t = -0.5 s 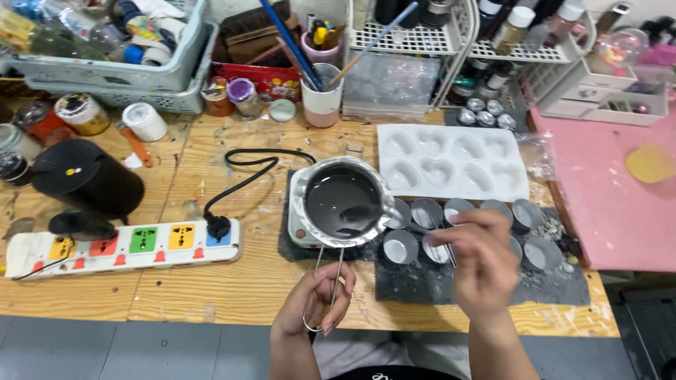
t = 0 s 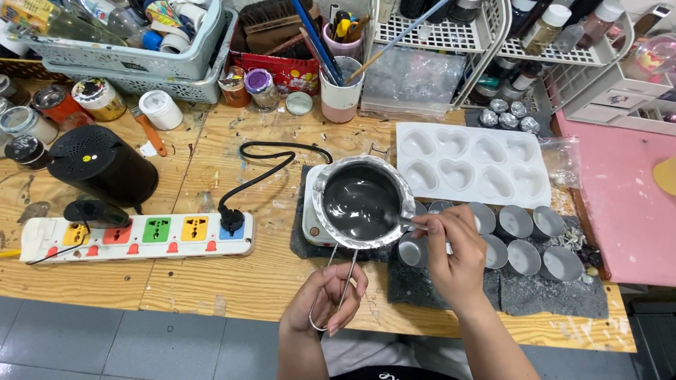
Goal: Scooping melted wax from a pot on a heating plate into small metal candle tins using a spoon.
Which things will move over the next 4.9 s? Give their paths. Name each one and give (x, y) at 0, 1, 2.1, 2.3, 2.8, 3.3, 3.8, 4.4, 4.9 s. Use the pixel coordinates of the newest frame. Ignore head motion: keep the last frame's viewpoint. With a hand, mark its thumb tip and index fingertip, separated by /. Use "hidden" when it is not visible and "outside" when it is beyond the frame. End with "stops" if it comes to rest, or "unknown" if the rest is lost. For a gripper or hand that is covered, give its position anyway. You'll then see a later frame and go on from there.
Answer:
metal spoon: (399, 221) (388, 234) (387, 250) (388, 250) (389, 251) (399, 225) (639, 248) (582, 232) (411, 212)
right hand: (427, 220)/(417, 218) (446, 256)/(427, 250) (429, 300)/(415, 286) (428, 303)/(413, 286) (429, 304)/(416, 289) (468, 221)/(445, 224) outside/(675, 285) (660, 282)/(630, 268) (431, 215)/(422, 212)

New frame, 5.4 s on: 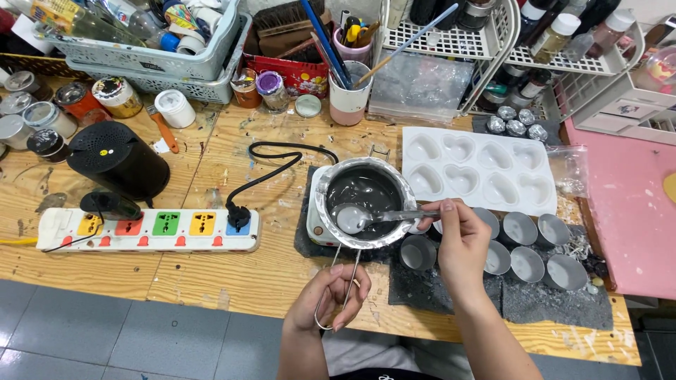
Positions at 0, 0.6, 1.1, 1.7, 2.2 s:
metal spoon: (391, 216) (406, 196) (395, 220) (407, 206) (391, 192)
left hand: (337, 262)/(360, 294) (337, 262)/(360, 296) (340, 262)/(364, 295) (317, 258)/(355, 280) (237, 264)/(293, 240)
right hand: (446, 201)/(423, 209) (432, 211)/(424, 204) (441, 210)/(423, 217) (463, 209)/(448, 210) (420, 183)/(408, 184)

